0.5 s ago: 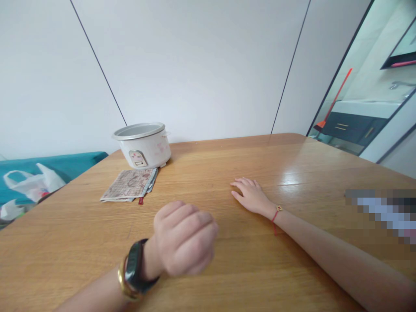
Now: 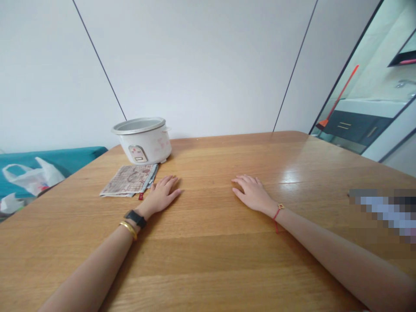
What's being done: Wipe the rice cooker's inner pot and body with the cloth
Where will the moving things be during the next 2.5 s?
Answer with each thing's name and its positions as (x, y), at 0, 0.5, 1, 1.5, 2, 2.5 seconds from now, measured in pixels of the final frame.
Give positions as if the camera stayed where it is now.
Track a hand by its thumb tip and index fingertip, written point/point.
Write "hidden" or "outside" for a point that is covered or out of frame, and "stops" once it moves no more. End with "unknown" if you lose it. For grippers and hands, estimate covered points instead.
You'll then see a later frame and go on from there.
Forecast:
right hand: (234, 189)/(232, 182) (247, 180)/(245, 176) (245, 180)/(245, 172) (246, 181)/(246, 174) (246, 182)/(246, 174) (249, 180)/(250, 169)

